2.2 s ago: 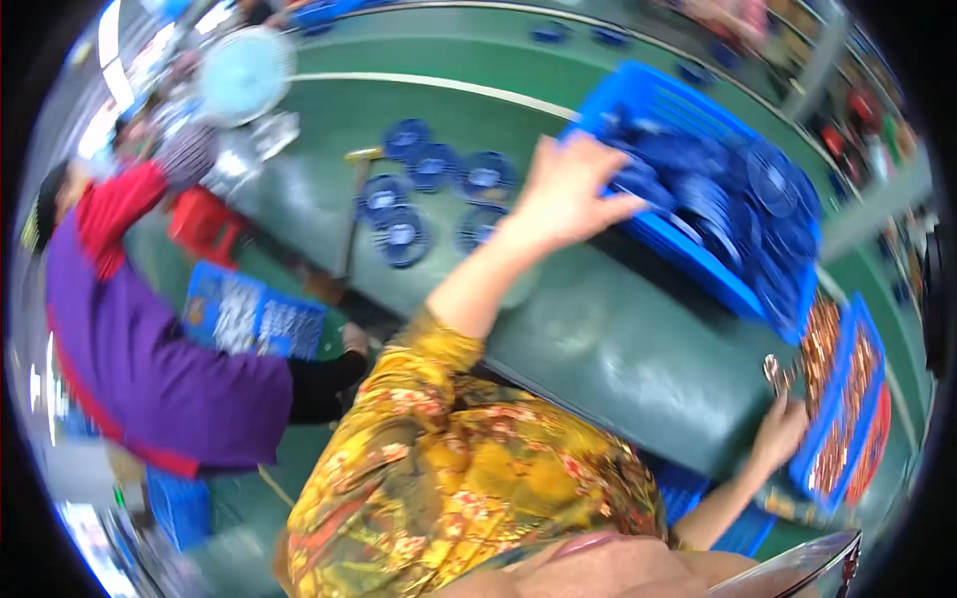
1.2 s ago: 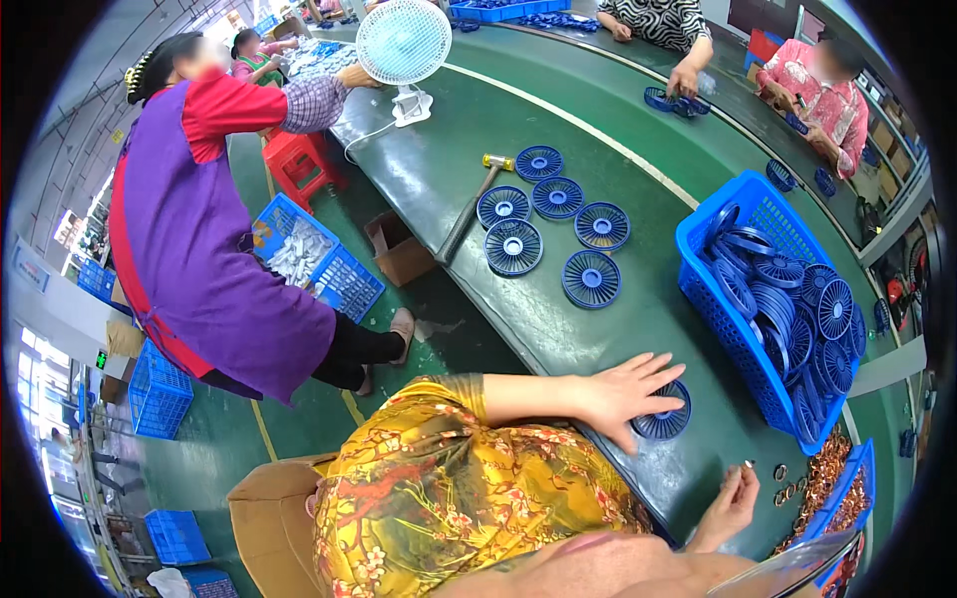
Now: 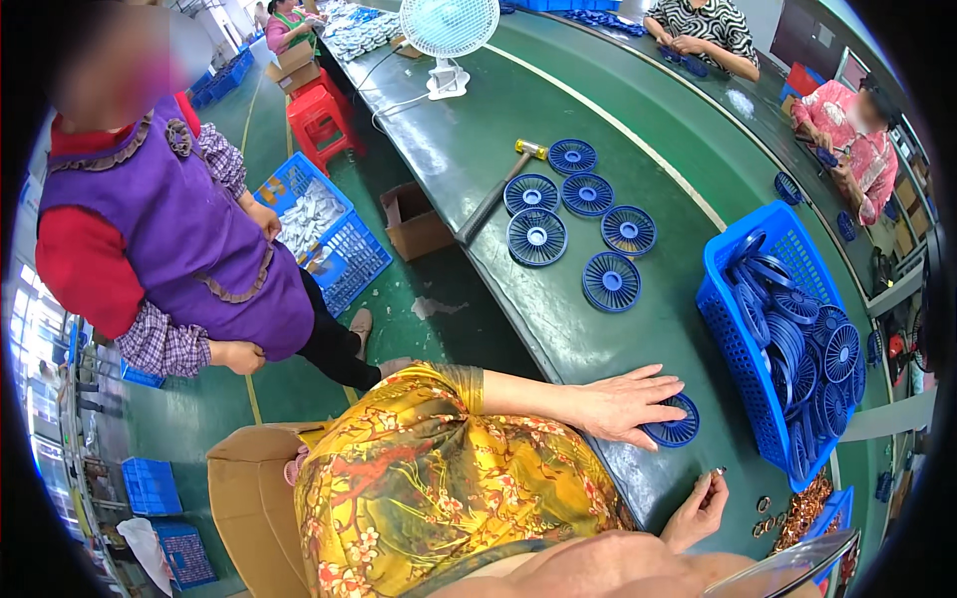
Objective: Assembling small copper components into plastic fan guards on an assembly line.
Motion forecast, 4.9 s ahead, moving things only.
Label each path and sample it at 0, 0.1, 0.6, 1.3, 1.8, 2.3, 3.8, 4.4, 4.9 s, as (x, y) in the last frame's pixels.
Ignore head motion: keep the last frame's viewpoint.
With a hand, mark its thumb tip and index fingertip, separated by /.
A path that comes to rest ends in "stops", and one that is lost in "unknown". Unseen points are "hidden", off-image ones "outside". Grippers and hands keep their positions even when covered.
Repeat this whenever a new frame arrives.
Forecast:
blue plastic fan guard: (670, 419) (670, 417) (672, 417) (672, 409) (672, 415) (707, 409) (696, 453) (663, 337) (608, 254)
small copper ring: (721, 471) (720, 471) (720, 474) (721, 475) (718, 484) (701, 459) (660, 453) hidden hidden
left hand: (644, 451)/(683, 412) (643, 451)/(681, 412) (642, 455)/(682, 414) (640, 438)/(675, 408) (647, 440)/(676, 414) (677, 382)/(682, 400) (668, 441)/(684, 430) (626, 358)/(661, 344) (578, 304)/(588, 259)
right hand: (707, 478)/(712, 474) (706, 479)/(712, 475) (706, 483)/(711, 479) (707, 484)/(712, 480) (706, 490)/(712, 486) (685, 464)/(699, 464) (648, 461)/(670, 444) (755, 501)/(753, 508) (764, 505)/(765, 514)

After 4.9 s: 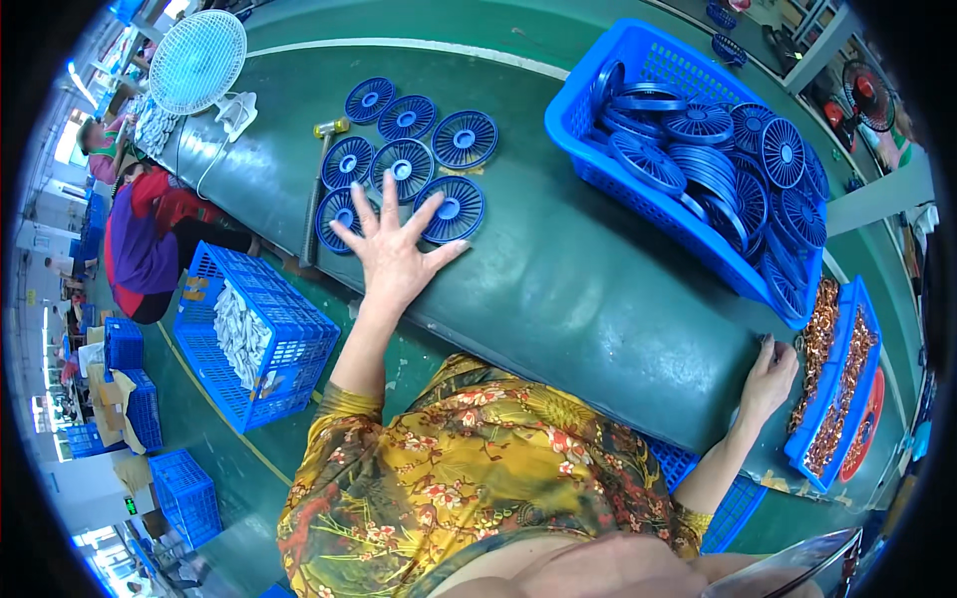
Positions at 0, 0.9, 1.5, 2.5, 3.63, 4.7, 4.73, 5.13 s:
blue plastic fan guard: hidden (661, 175) (620, 318) (645, 358) (578, 258) (501, 216) stops
blue plastic fan guard: hidden hidden hidden hidden hidden (741, 207) (734, 204) (646, 314)
small copper ring: (766, 339) (751, 358) (716, 357) hidden hidden hidden hidden hidden
small copper ring: hidden hidden hidden hidden hidden (753, 362) (752, 364) (705, 364)
left hand: (460, 246)/(441, 197) (632, 203)/(655, 161) (600, 342)/(617, 299) (642, 357)/(661, 309) (560, 278)/(575, 261) (723, 215)/(733, 195) (711, 218)/(721, 196) (633, 297)/(625, 292)
right hand: (773, 338)/(779, 344) (741, 367)/(746, 367) (695, 365)/(715, 366) (650, 355)/(659, 333) (690, 358)/(706, 335) (748, 365)/(751, 370) (745, 368)/(748, 371) (690, 373)/(706, 375)

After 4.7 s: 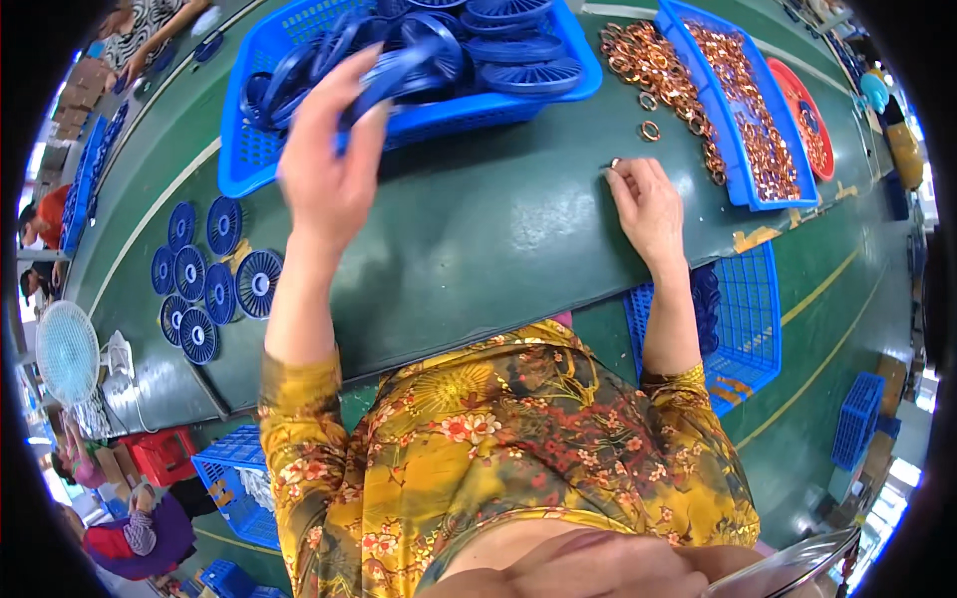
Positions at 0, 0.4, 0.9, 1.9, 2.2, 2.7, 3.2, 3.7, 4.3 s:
blue plastic fan guard: (392, 78) (425, 240) (431, 231) (442, 256) (448, 271) (455, 259) (456, 272) (448, 258) (443, 258)
small copper ring: (615, 164) (526, 223) (455, 230) (461, 250) (467, 279) (467, 264) (466, 269) (477, 268) (466, 253)
left hand: (386, 112)/(369, 89) (400, 239)/(397, 239) (440, 252)/(421, 230) (448, 273)/(442, 217) (456, 272)/(448, 229) (460, 259)/(451, 223) (437, 249)/(459, 235) (468, 277)/(450, 235) (447, 247)/(448, 225)
right hand: (611, 174)/(618, 173) (525, 242)/(532, 233) (458, 250)/(464, 243) (469, 269)/(463, 234) (470, 277)/(451, 253) (476, 270)/(461, 242) (470, 282)/(462, 253) (484, 266)/(474, 200) (472, 264)/(468, 219)

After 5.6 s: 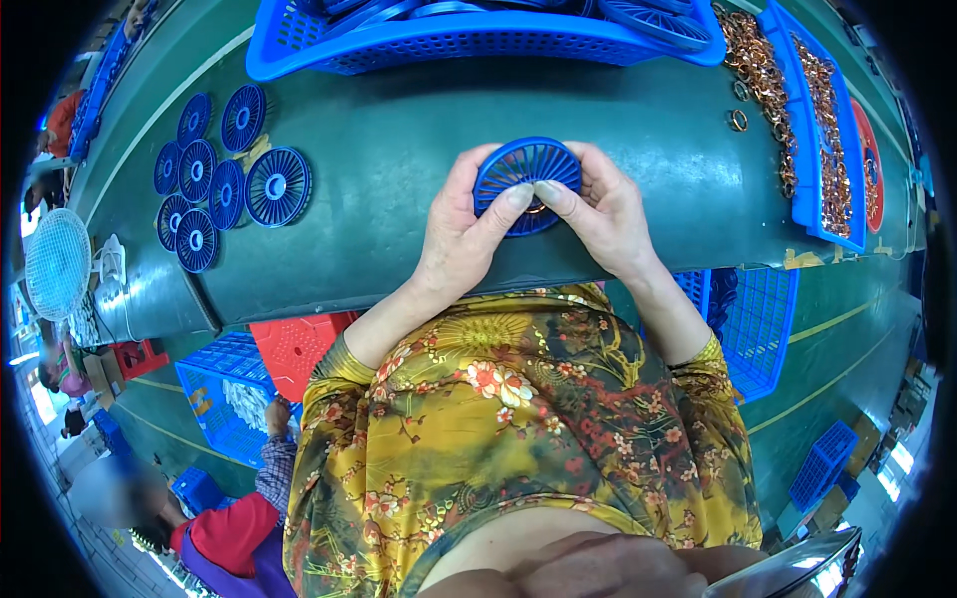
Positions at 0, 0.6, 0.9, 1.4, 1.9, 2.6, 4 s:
blue plastic fan guard: (528, 185) (517, 193) (524, 191) (518, 201) (481, 154) (277, 162) (277, 162)
small copper ring: hidden hidden hidden hidden hidden (684, 132) (563, 149)
left hand: (523, 189)/(512, 150) (492, 170)/(502, 158) (503, 185)/(506, 170) (516, 228)/(516, 154) (468, 186)/(474, 144) (549, 42)/outside (536, 176)/(521, 131)
right hand: (537, 187)/(543, 161) (530, 218)/(555, 208) (527, 209)/(552, 205) (532, 219)/(538, 186) (628, 163)/(633, 119) (680, 139)/(692, 145) (556, 167)/(575, 167)

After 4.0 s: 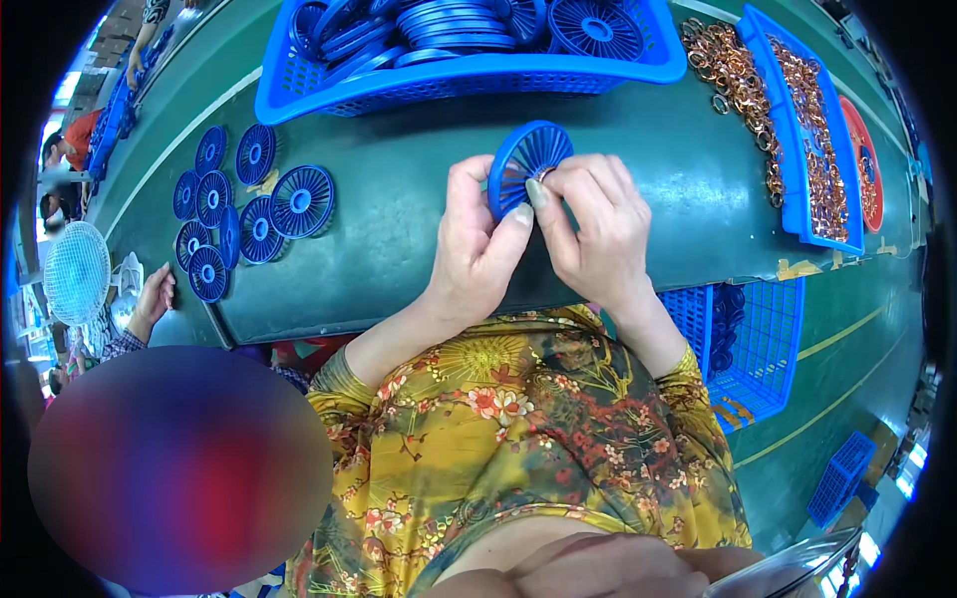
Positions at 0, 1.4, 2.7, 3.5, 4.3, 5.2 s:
blue plastic fan guard: (529, 170) hidden (302, 126) stops
blue plastic fan guard: hidden outside (532, 187) (509, 226) hidden (278, 193)
small copper ring: hidden (693, 125) (538, 188) (534, 228) hidden hidden
small copper ring: hidden hidden hidden hidden (725, 162) (643, 200)
left hand: (518, 204)/(504, 164) (421, 5)/outside (492, 170)/(505, 159) (523, 229)/(515, 173) (364, 113)/(354, 90) (501, 165)/(502, 147)
right hand: (536, 195)/(552, 194) (690, 128)/(704, 131) (527, 211)/(546, 209) (546, 242)/(543, 203) (733, 151)/(734, 163) (629, 214)/(645, 208)

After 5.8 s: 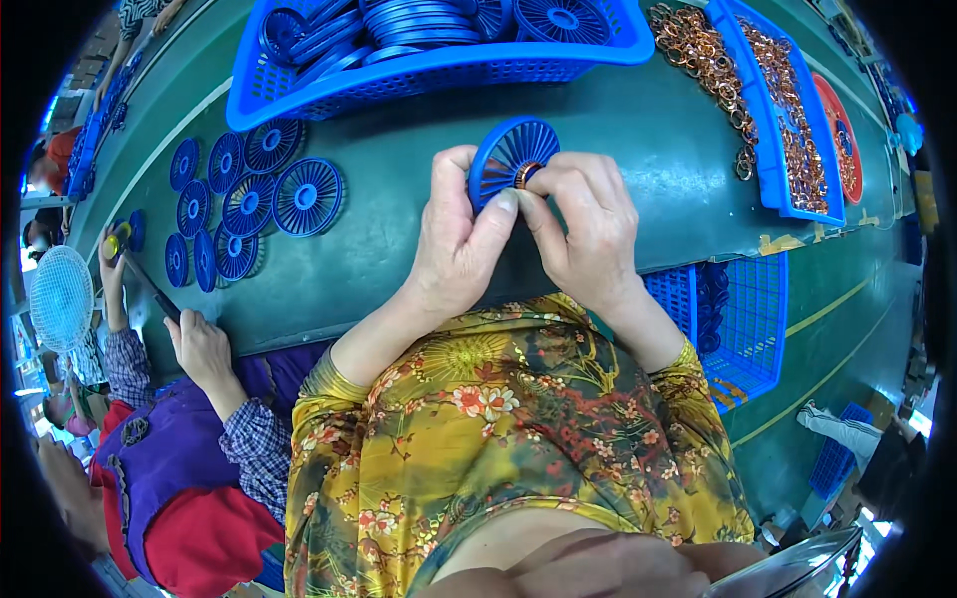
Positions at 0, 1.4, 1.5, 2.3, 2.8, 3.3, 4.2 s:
blue plastic fan guard: (513, 164) (305, 193) stops
blue plastic fan guard: hidden hidden hidden outside (529, 153) (534, 152) (570, 182)
small copper ring: hidden (691, 147) (689, 146) (666, 165) (641, 179) (545, 169) hidden
left hand: (508, 195)/(489, 158) (348, 170)/(343, 142) (390, 121)/(391, 95) outside (503, 148)/(509, 148) (531, 191)/(511, 158) (574, 204)/(570, 152)
right hand: (525, 200)/(536, 180) (692, 155)/(697, 160) (701, 144)/(704, 149) (664, 173)/(672, 174) (636, 198)/(648, 190) (550, 183)/(553, 173) (601, 181)/(613, 123)

